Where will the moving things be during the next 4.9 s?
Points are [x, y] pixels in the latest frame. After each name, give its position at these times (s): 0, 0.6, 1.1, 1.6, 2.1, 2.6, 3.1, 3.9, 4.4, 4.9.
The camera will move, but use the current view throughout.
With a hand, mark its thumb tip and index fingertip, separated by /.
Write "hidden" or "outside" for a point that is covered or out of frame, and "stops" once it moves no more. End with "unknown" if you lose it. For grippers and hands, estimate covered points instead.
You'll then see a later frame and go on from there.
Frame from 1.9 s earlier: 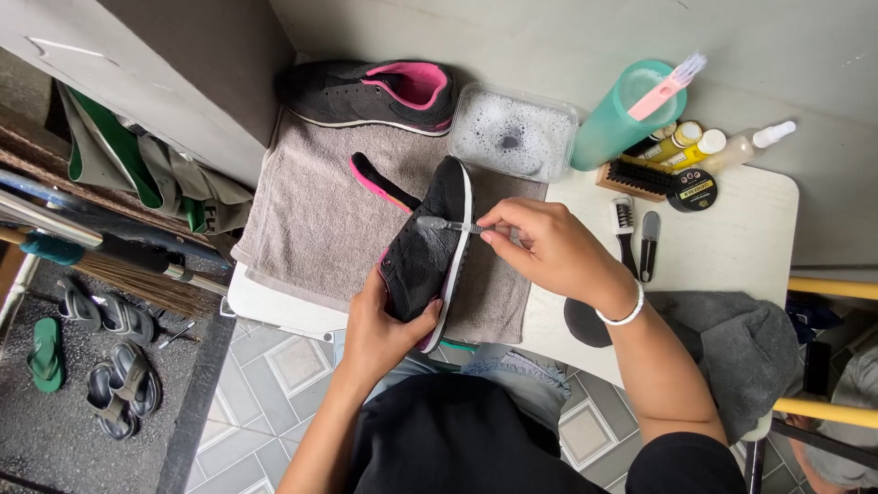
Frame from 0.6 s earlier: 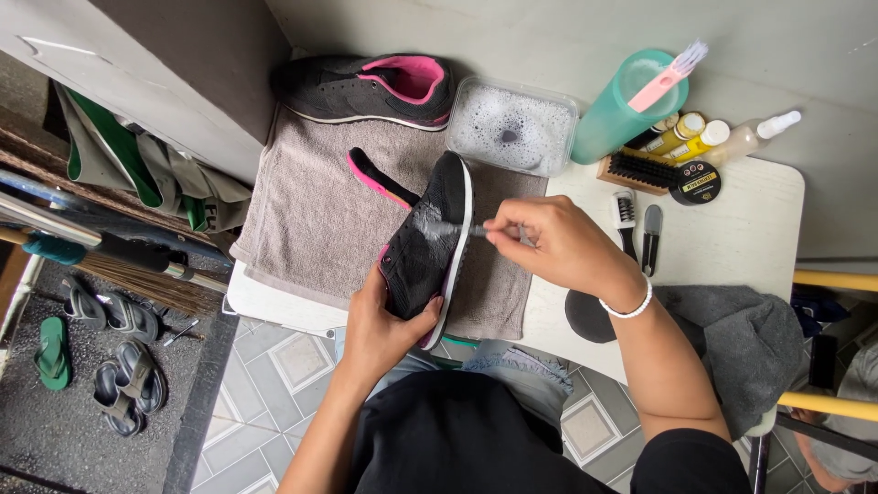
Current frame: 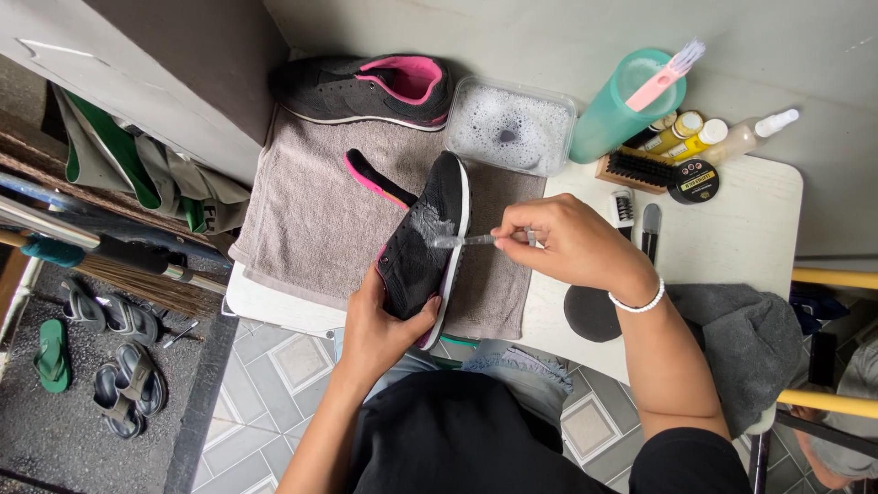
clear gray toothbrush: [487, 239] [540, 151] [483, 219] [482, 239] [489, 243] [487, 255] [484, 218] [542, 155] [519, 169] [471, 229]
right hand: [506, 238]/[508, 252] [544, 161]/[545, 161] [506, 223]/[500, 223] [501, 237]/[499, 246] [507, 242]/[509, 251] [502, 250]/[508, 262] [503, 224]/[505, 231] [545, 160]/[551, 164] [531, 179]/[536, 177] [484, 242]/[487, 247]

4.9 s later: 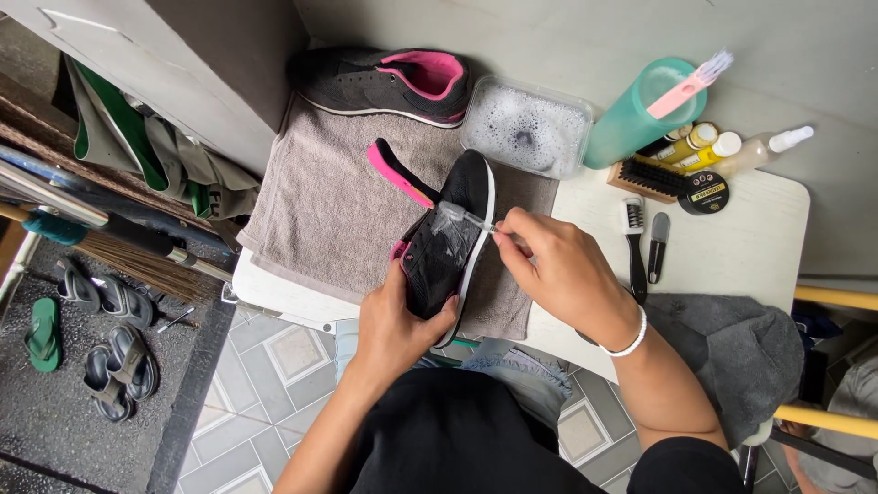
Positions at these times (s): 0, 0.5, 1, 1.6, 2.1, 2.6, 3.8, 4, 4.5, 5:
black and pink sneaker: [444, 247] [445, 248] [445, 245] [446, 244] [446, 244] [425, 230] stops
clear gray toothbrush: [488, 226] [486, 230] [483, 235] [560, 161] [558, 160] [481, 212] [452, 245] [449, 247] [453, 230] [478, 205]
left hand: [457, 301]/[415, 281] [456, 303]/[420, 289] [455, 302]/[420, 287] [458, 301]/[418, 290] [458, 300]/[418, 291] [442, 285]/[412, 279] stops
right hand: [501, 240]/[503, 245] [501, 241]/[501, 250] [499, 242]/[501, 255] [565, 165]/[565, 168] [562, 168]/[564, 171] [502, 226]/[493, 216] [469, 249]/[468, 257] [466, 249]/[463, 257] [465, 235]/[465, 244] [490, 212]/[490, 216]

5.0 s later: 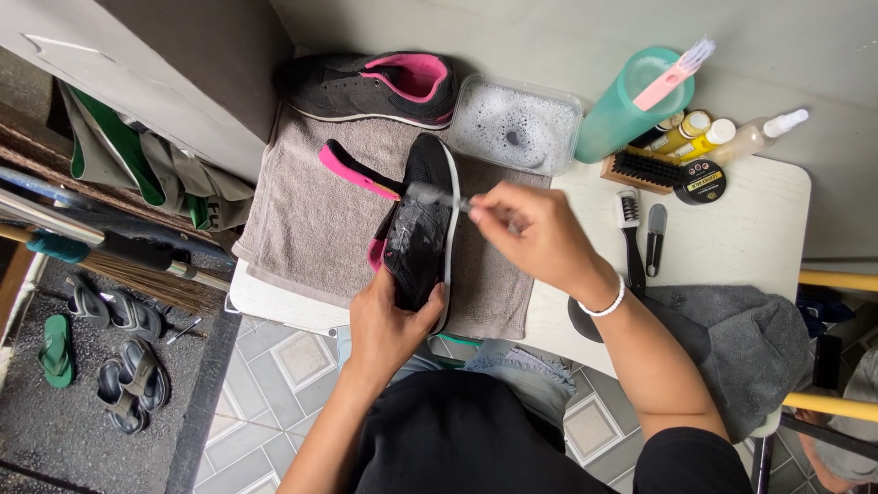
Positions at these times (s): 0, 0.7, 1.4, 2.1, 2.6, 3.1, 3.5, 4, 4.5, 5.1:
clear gray toothbrush: [465, 206] [528, 159] [453, 222] [463, 213] [465, 207] [455, 239] [551, 158] [526, 161] [455, 220] [462, 228]
right hand: [478, 212]/[478, 216] [535, 166]/[533, 161] [465, 223]/[464, 236] [476, 217]/[477, 229] [478, 210]/[478, 223] [471, 245]/[466, 251] [554, 163]/[559, 162] [534, 171]/[535, 165] [468, 227]/[466, 231] [477, 234]/[478, 241]

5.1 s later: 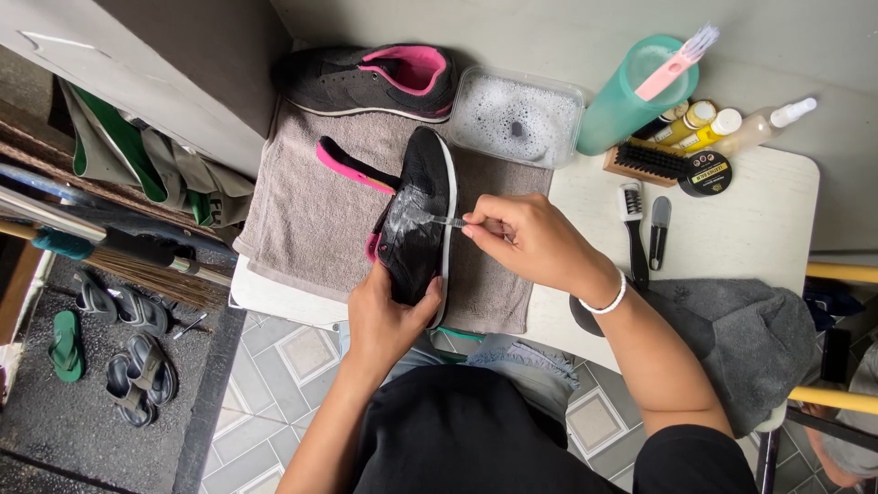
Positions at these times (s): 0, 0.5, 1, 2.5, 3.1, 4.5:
clear gray toothbrush: [460, 222] [551, 147] [455, 215] [458, 232] [549, 146] [458, 214]
right hand: [475, 228]/[477, 236] [552, 150]/[558, 157] [472, 220]/[464, 216] [476, 236]/[474, 240] [549, 152]/[554, 150] [471, 219]/[469, 220]

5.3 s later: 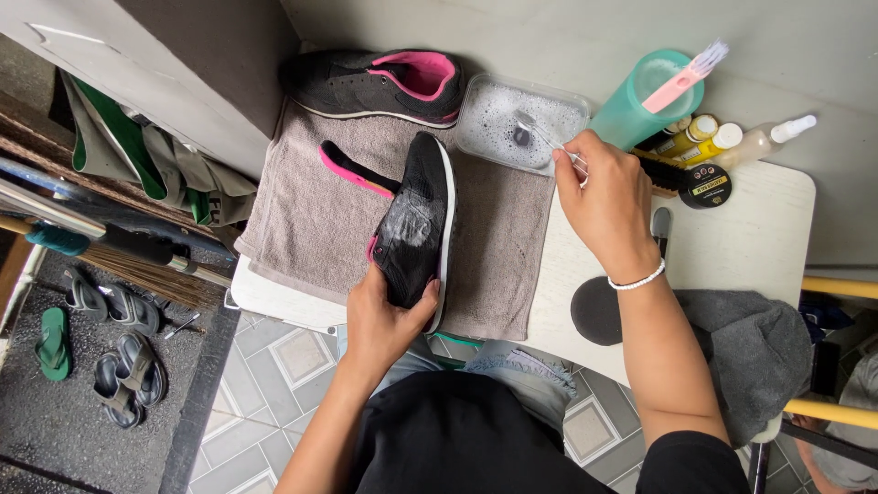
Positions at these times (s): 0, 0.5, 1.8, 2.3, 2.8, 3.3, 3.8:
clear gray toothbrush: [557, 145] [542, 151] [471, 218] [535, 152] [540, 153] [448, 239] [451, 233]
right hand: [560, 155]/[567, 155] [547, 159]/[555, 158] [485, 224]/[483, 227] [540, 161]/[543, 161] [546, 160]/[550, 160] [464, 246]/[460, 246] [465, 239]/[464, 245]

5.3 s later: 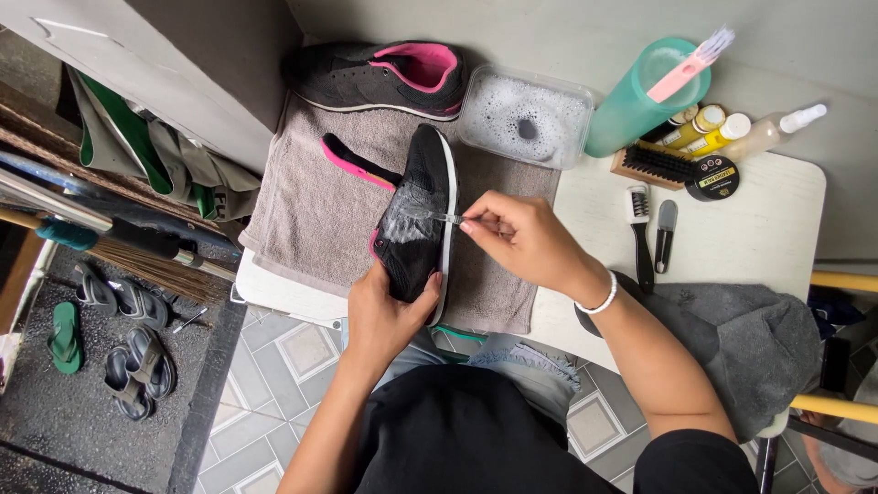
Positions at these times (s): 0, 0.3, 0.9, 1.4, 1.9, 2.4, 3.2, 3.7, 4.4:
clear gray toothbrush: [457, 220] [457, 229] [468, 216] [453, 239] [464, 220] [556, 151] [460, 220] [463, 228] [479, 221]
right hand: [475, 224]/[468, 223] [471, 233]/[469, 233] [479, 220]/[477, 221] [467, 244]/[466, 248] [477, 224]/[478, 230] [558, 155]/[567, 158] [472, 225]/[471, 228] [477, 233]/[476, 235] [496, 227]/[495, 233]

